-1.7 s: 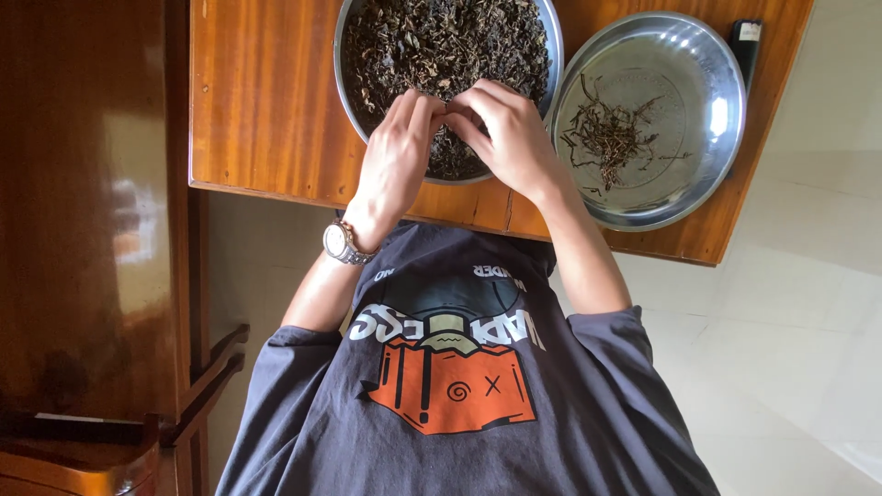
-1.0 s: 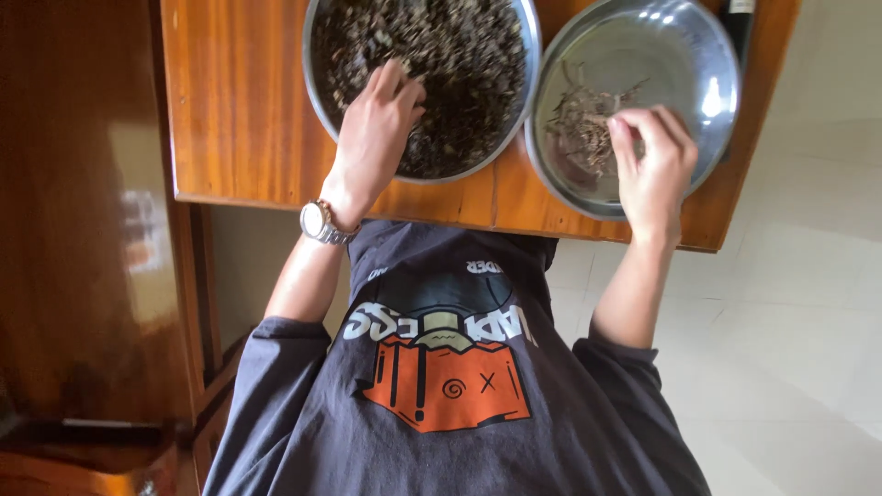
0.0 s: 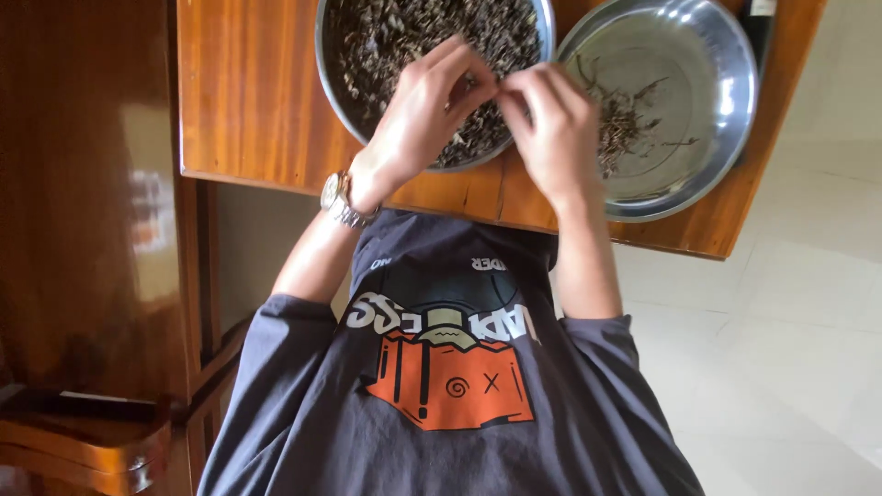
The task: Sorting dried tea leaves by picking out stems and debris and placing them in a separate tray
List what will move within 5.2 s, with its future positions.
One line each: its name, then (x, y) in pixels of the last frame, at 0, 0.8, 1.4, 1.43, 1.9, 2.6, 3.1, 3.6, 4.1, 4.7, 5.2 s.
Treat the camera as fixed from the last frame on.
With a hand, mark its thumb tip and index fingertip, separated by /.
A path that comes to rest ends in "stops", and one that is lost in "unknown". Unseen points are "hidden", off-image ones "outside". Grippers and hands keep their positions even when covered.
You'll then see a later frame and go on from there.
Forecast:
dark dried tea sprig: hidden hidden hidden hidden hidden (437, 59) (431, 103) (432, 100) (461, 36) (460, 56) (578, 114)
left hand: (491, 87)/(483, 85) (403, 93)/(430, 88) (443, 104)/(433, 106) (445, 105)/(434, 106) (425, 30)/(438, 19) (430, 55)/(434, 46) (427, 103)/(427, 100) (426, 102)/(426, 97) (452, 43)/(454, 33) (454, 55)/(455, 53) (546, 105)/(552, 102)
right hand: (501, 91)/(507, 85) (547, 117)/(550, 108) (463, 101)/(464, 91) (466, 101)/(468, 93) (615, 121)/(616, 123) (540, 84)/(545, 71) (455, 42)/(463, 29) (460, 25)/(461, 20) (471, 39)/(471, 31) (466, 59)/(465, 53) (586, 115)/(586, 111)

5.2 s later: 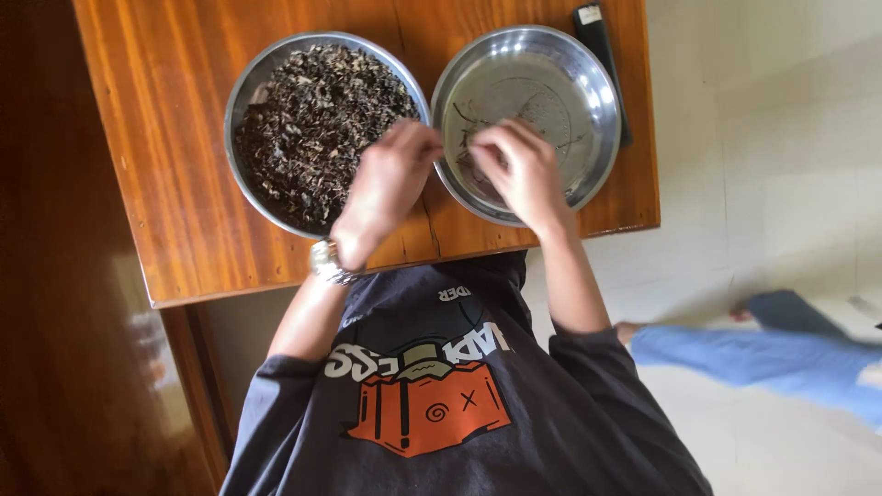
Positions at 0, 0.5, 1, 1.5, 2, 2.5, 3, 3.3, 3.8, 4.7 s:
left hand: (436, 151)/(439, 147) (502, 159)/(495, 159) (352, 202)/(344, 212) (353, 214)/(344, 222) (352, 216)/(346, 223) (351, 215)/(342, 224) (350, 215)/(342, 224) (348, 212)/(340, 218) (292, 157)/(297, 147) (319, 146)/(322, 136)
right hand: (472, 147)/(471, 145) (526, 152)/(532, 153) (347, 117)/(354, 112) (301, 162)/(292, 142) (310, 156)/(299, 153) (301, 167)/(294, 166) (298, 168)/(297, 164) (348, 149)/(350, 149) (522, 149)/(521, 150) (498, 155)/(502, 152)

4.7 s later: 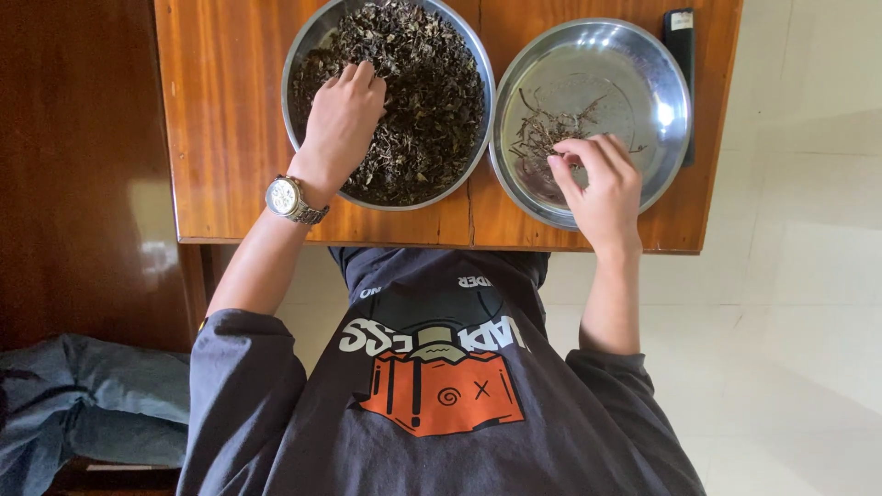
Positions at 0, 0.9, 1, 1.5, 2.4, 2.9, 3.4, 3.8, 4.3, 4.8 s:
small dried tea stem: hidden hidden (419, 146) (475, 139) hidden hidden hidden hidden hidden hidden
thin brown tea stem: hidden hidden hidden hidden hidden (386, 122) (398, 141) (396, 122) (408, 125) (540, 141)
left hand: (367, 109)/(372, 99) (401, 147)/(399, 145) (410, 154)/(404, 152) (428, 136)/(415, 132) (373, 123)/(369, 124) (382, 127)/(372, 130) (394, 144)/(393, 138) (389, 135)/(389, 131) (378, 126)/(383, 126) (432, 127)/(436, 131)
right hand: (553, 152)/(558, 151) (436, 150)/(443, 142) (423, 149)/(432, 144) (480, 144)/(479, 143) (558, 156)/(563, 157) (483, 150)/(484, 148) (405, 143)/(411, 134) (401, 125)/(399, 122) (411, 126)/(413, 121) (549, 142)/(551, 137)

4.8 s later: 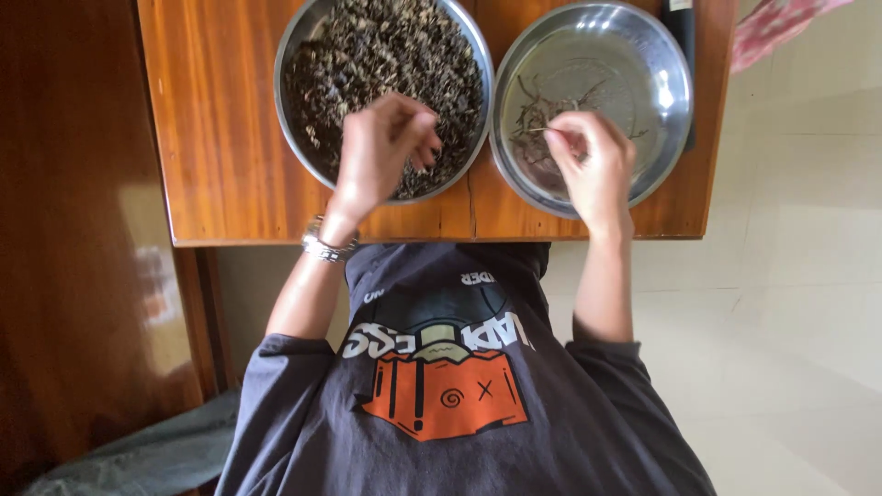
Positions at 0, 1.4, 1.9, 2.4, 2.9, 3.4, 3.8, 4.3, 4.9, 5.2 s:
small dried tea stem: hidden hidden hidden (389, 100) (396, 148) (412, 146) (475, 129) hidden hidden hidden
left hand: (431, 118)/(434, 122) (376, 76)/(384, 73) (376, 80)/(382, 80) (372, 104)/(385, 100) (403, 159)/(398, 149) (412, 160)/(406, 151) (393, 135)/(393, 135) (349, 51)/(349, 43) (349, 56)/(348, 66) (329, 65)/(341, 76)
right hand: (549, 130)/(552, 125) (560, 142)/(565, 140) (553, 147)/(558, 145) (518, 141)/(524, 135) (398, 149)/(410, 148) (410, 149)/(416, 150) (483, 127)/(481, 129) (564, 139)/(559, 135) (541, 133)/(538, 131) (512, 132)/(510, 131)

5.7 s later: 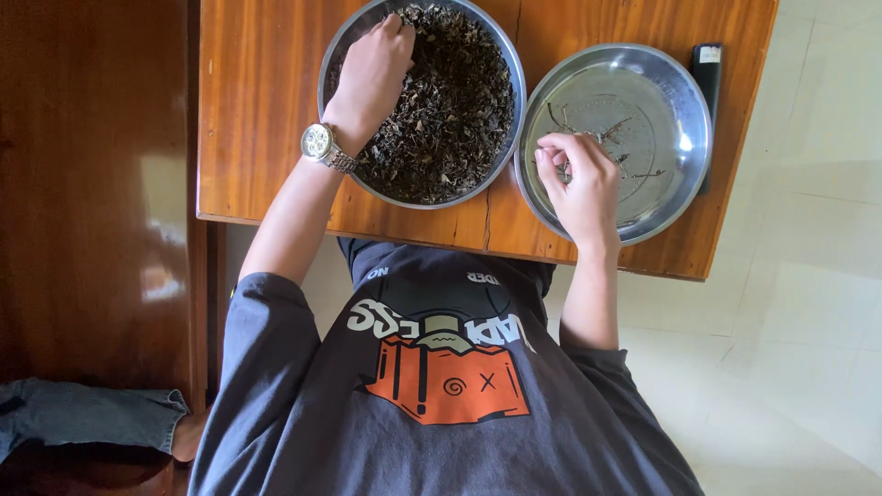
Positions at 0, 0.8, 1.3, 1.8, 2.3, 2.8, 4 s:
small dried tea stem: hidden (486, 154) (570, 156) hidden hidden hidden hidden
left hand: (391, 56)/(401, 53) (478, 157)/(476, 156) (442, 160)/(413, 126) (408, 133)/(407, 111) (404, 90)/(406, 52) (396, 102)/(404, 96) (408, 122)/(403, 125)
right hand: (543, 150)/(543, 146) (491, 153)/(494, 150) (571, 157)/(579, 153) (568, 161)/(572, 162) (570, 160)/(572, 162) (563, 161)/(565, 162) (560, 221)/(561, 225)

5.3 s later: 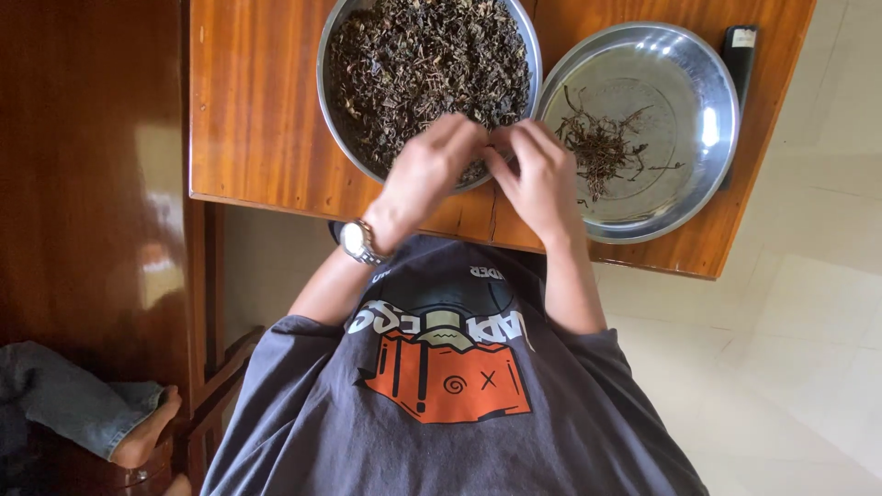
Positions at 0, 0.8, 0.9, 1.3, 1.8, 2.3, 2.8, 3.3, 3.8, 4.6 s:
small dried tea stem: (487, 145) (593, 152) hidden hidden hidden hidden hidden hidden hidden hidden
dried tea leaf with stem: hidden hidden hidden hidden (428, 95) (434, 114) (434, 116) (436, 116) (437, 123) (451, 131)
left hand: (475, 144)/(476, 145) (427, 98)/(432, 77) (419, 82)/(420, 68) (401, 74)/(418, 74) (423, 99)/(421, 102) (428, 127)/(433, 120) (431, 131)/(430, 124) (432, 130)/(432, 125) (434, 126)/(429, 124) (452, 144)/(447, 138)
right hand: (488, 144)/(493, 141) (594, 155)/(604, 150) (599, 154)/(609, 148) (574, 148)/(580, 146) (498, 138)/(501, 130) (437, 123)/(443, 120) (438, 121)/(441, 123) (438, 120)/(442, 122) (503, 126)/(505, 125) (456, 129)/(463, 129)

